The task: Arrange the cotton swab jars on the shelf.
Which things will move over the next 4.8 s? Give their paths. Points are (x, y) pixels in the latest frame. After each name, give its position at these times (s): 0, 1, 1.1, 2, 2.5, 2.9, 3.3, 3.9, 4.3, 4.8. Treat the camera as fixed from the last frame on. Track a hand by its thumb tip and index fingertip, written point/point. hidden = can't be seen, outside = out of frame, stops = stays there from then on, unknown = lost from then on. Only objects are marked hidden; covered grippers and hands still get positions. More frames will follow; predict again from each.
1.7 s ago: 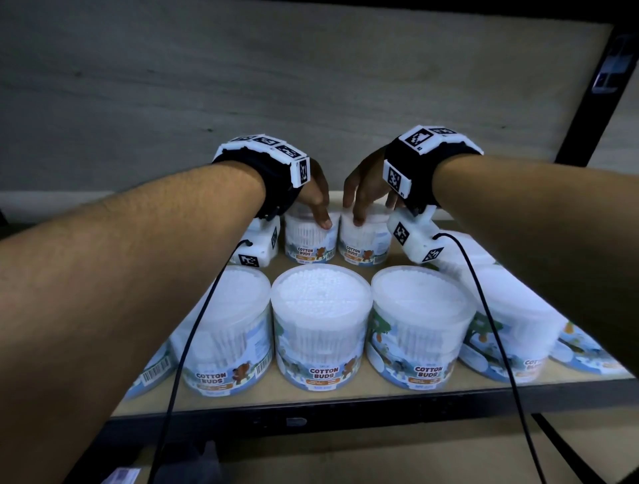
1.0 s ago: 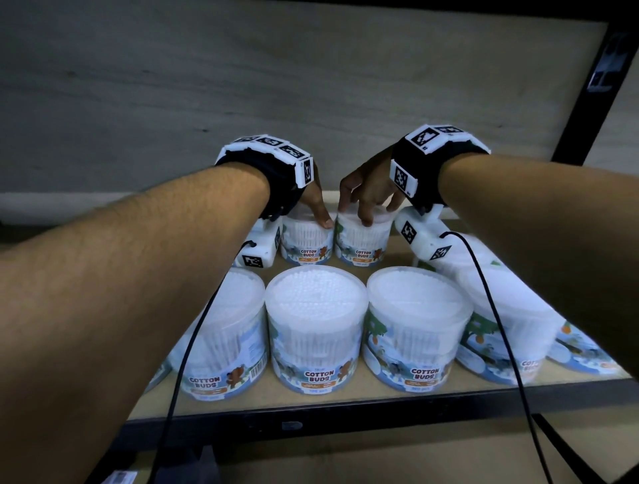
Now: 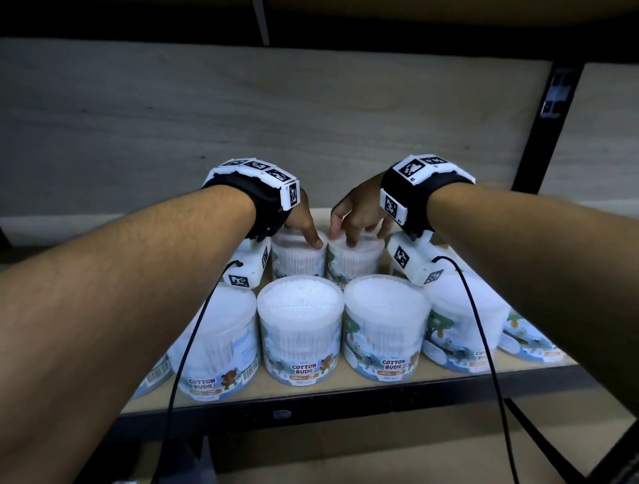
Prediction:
clear cotton swab jar: (299, 257) (297, 262) (297, 263) (291, 272) stops
left hand: (322, 243)/(305, 232) (314, 262)/(315, 249) (313, 263)/(314, 251) (287, 250)/(287, 237) (183, 224)/(191, 204) (171, 225)/(184, 201) (183, 242)/(194, 208) (189, 245)/(202, 214) (197, 247)/(195, 222) (202, 241)/(188, 221)
right hand: (351, 242)/(332, 236) (355, 252)/(335, 246) (355, 254)/(334, 248) (333, 241)/(321, 235) (241, 224)/(247, 217) (212, 218)/(229, 203) (207, 229)/(231, 207) (213, 246)/(233, 221) (238, 241)/(223, 223) (228, 248)/(215, 227)

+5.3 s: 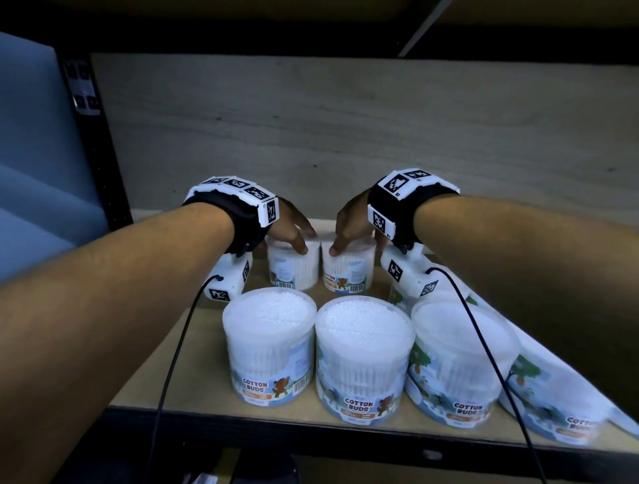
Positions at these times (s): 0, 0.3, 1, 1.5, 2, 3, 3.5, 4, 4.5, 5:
clear cotton swab jar: (294, 262) (294, 262) (294, 265) (298, 265) (298, 267) (291, 271) (289, 276) (287, 279) stops
clear cotton swab jar: (347, 265) (348, 265) (350, 266) (353, 267) (354, 269) (353, 275) (355, 281) (358, 285) (359, 289) (360, 292)
left hand: (308, 241)/(315, 224) (307, 251)/(315, 234) (322, 248)/(289, 232) (311, 240)/(284, 226) (316, 246)/(284, 230) (311, 266)/(277, 245) (305, 269)/(266, 251) (304, 275)/(265, 258) (300, 285)/(271, 255) (294, 289)/(273, 257)
right hand: (329, 254)/(344, 235) (331, 254)/(345, 236) (362, 254)/(332, 231) (355, 254)/(335, 235) (345, 254)/(335, 234) (341, 265)/(333, 247) (339, 276)/(331, 253) (340, 279)/(332, 256) (343, 283)/(335, 257) (342, 285)/(340, 263)

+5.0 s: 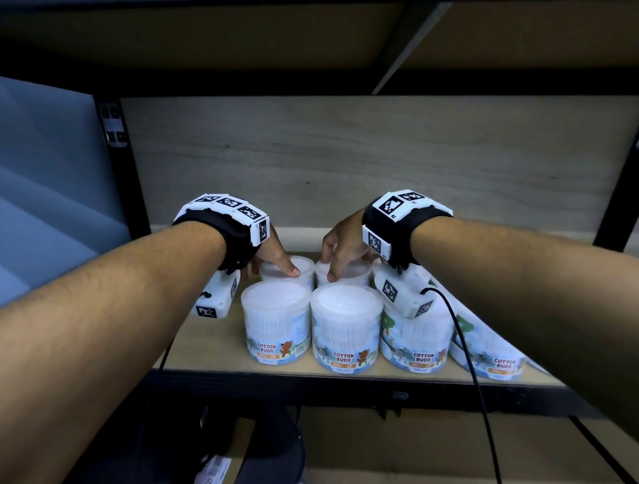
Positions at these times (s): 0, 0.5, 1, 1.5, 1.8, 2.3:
left hand: (294, 280)/(276, 258) (300, 274)/(279, 255) (297, 286)/(291, 271) (282, 320)/(302, 298) (282, 319)/(305, 297) (309, 309)/(312, 279)
right hand: (331, 274)/(330, 259) (329, 276)/(328, 262) (329, 290)/(326, 274) (341, 327)/(320, 273) (340, 315)/(325, 265) (337, 319)/(320, 263)

